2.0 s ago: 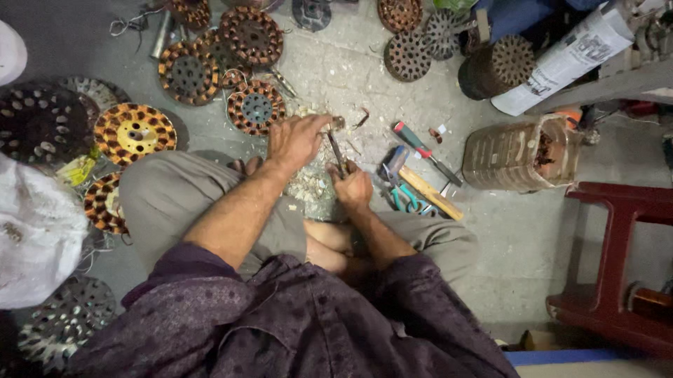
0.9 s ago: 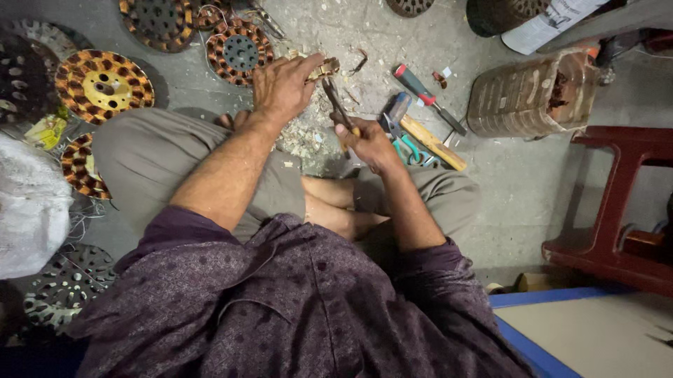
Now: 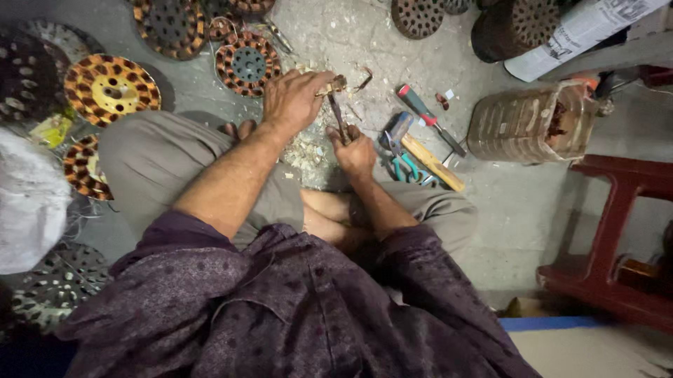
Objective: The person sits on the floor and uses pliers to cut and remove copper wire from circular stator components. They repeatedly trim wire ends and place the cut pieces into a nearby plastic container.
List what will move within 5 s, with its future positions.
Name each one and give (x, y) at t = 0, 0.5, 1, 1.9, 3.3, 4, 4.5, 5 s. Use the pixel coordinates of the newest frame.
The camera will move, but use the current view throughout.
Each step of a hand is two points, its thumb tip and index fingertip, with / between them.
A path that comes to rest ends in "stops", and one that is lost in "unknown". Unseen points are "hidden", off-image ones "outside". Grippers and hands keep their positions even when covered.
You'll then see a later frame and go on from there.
right hand: (325, 126)/(347, 129) (340, 121)/(354, 134) (345, 141)/(342, 126) (325, 140)/(341, 147) (338, 145)/(336, 134) (326, 140)/(342, 145) (331, 134)/(350, 130) (340, 135)/(344, 153)

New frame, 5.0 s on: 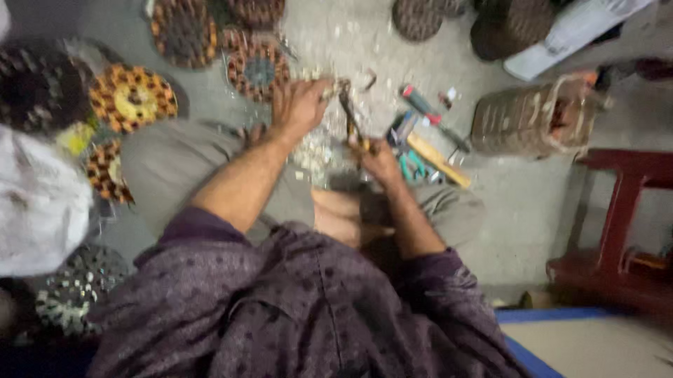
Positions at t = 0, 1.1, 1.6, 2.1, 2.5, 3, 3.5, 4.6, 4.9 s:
right hand: (345, 138)/(350, 155) (331, 138)/(347, 144) (345, 141)/(357, 130) (346, 127)/(353, 146) (350, 146)/(346, 138) (351, 141)/(354, 134) (330, 141)/(348, 147) (349, 141)/(344, 139) (345, 145)/(341, 133)

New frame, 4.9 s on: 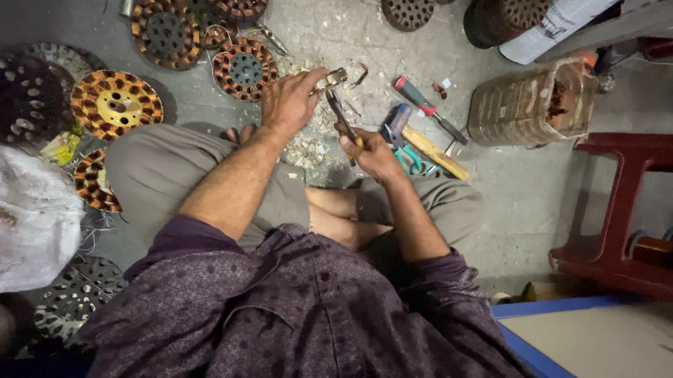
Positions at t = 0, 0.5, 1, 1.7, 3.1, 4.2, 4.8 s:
copper-wound stator with cream center: (321, 83) (320, 86) (317, 88) (319, 85) (318, 88) (306, 67) (308, 67)
yellow-handled pliers: (344, 122) (344, 120) (339, 119) (347, 119) (343, 121) (339, 143) (339, 143)
left hand: (316, 96)/(324, 70) (314, 100)/(328, 74) (313, 100)/(324, 73) (311, 99)/(323, 74) (311, 101)/(322, 75) (305, 60)/(290, 62) (307, 56)/(307, 53)
right hand: (339, 141)/(335, 129) (340, 129)/(349, 123) (323, 128)/(339, 130) (342, 136)/(340, 137) (326, 131)/(346, 134) (324, 200)/(328, 191) (324, 224)/(322, 214)

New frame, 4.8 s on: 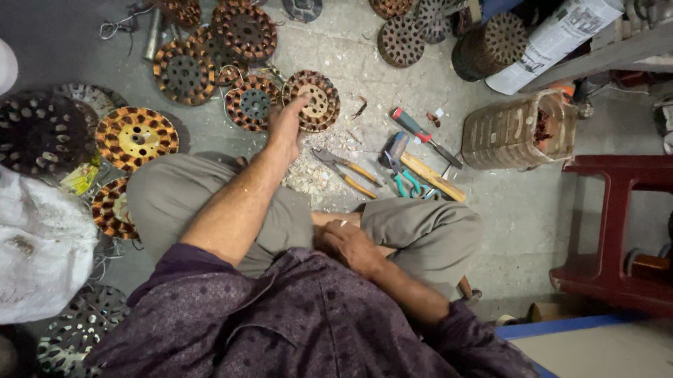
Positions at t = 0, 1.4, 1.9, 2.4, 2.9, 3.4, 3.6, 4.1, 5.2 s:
copper-wound stator with cream center: (310, 101) (315, 98) (318, 95) (323, 93) (326, 95) (331, 98) (334, 102) (340, 109) (340, 106)
teal-handled needle-nose pliers: (403, 178) (403, 177) (386, 163) (351, 162) (365, 170) (365, 161) (366, 162) (357, 165) (376, 166)
left hand: (309, 91)/(309, 89) (320, 99)/(306, 97) (322, 98)/(317, 91) (325, 96)/(326, 92) (326, 96)/(328, 90) (332, 101)/(301, 102) (338, 103)/(332, 97) (341, 110)/(341, 107) (343, 111)/(337, 96)
right hand: (326, 249)/(325, 239) (387, 191)/(408, 178) (375, 171)/(374, 178) (361, 168)/(349, 171) (364, 177)/(355, 179) (365, 168)/(367, 169) (367, 168)/(369, 180) (376, 166)/(368, 195) (373, 176)/(379, 191)

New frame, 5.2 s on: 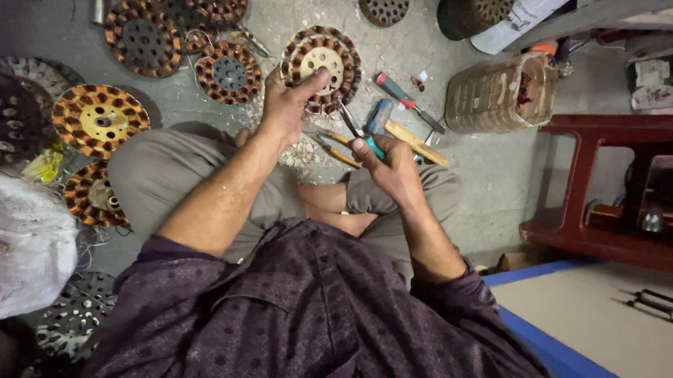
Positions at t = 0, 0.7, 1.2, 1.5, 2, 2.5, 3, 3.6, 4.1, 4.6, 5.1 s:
copper-wound stator with cream center: (321, 69) (326, 69) (331, 71) (324, 65) (310, 59) (314, 59) (331, 73) (341, 78) (317, 58) (323, 65) (324, 58)
teal-handled needle-nose pliers: (361, 135) (342, 157) (345, 155) (336, 143) (343, 148) (354, 132) (346, 153) (348, 158) (335, 153) (337, 146) (323, 134)
left hand: (324, 76)/(317, 58) (321, 68)/(331, 61) (328, 78)/(329, 66) (320, 71)/(313, 53) (311, 61)/(301, 50) (318, 69)/(305, 49) (327, 80)/(316, 61) (332, 83)/(338, 61) (313, 63)/(300, 49) (321, 74)/(313, 57) (315, 72)/(308, 49)
right hand: (357, 145)/(363, 159) (360, 167)/(338, 175) (365, 151)/(348, 173) (341, 149)/(338, 171) (338, 158)/(328, 150) (351, 143)/(349, 150) (365, 146)/(359, 177) (363, 152)/(360, 189) (349, 156)/(332, 170) (353, 141)/(342, 166) (324, 142)/(318, 159)

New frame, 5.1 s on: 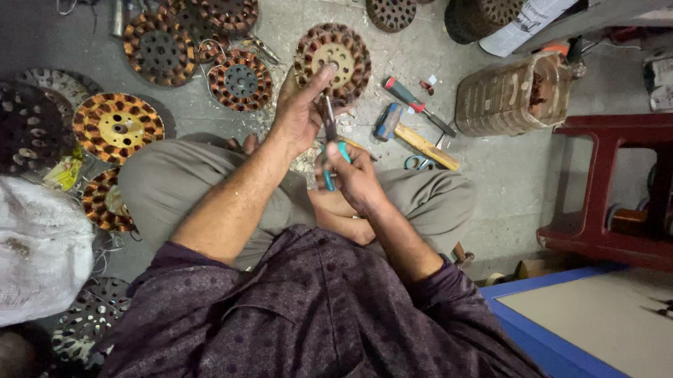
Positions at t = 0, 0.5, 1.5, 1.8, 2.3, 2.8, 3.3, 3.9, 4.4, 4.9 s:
copper-wound stator with cream center: (332, 65) (325, 70) (341, 89) (350, 93) (331, 75) (334, 80) (316, 67) (327, 72) stops
teal-handled needle-nose pliers: (332, 140) (366, 144) (358, 159) (362, 167) (350, 163) (347, 152) (348, 155) (363, 143) (348, 153) (345, 151)
left hand: (323, 78)/(317, 57) (319, 69)/(307, 57) (341, 92)/(338, 72) (345, 96)/(347, 71) (328, 76)/(322, 56) (333, 81)/(307, 65) (312, 68)/(280, 68) (325, 74)/(314, 57) stops
right hand: (334, 148)/(327, 164) (360, 152)/(354, 158) (371, 150)/(366, 180) (379, 163)/(374, 196) (364, 164)/(345, 180) (346, 160)/(349, 181) (341, 163)/(332, 163) (358, 152)/(352, 159) (359, 169)/(341, 176) (363, 150)/(353, 172)

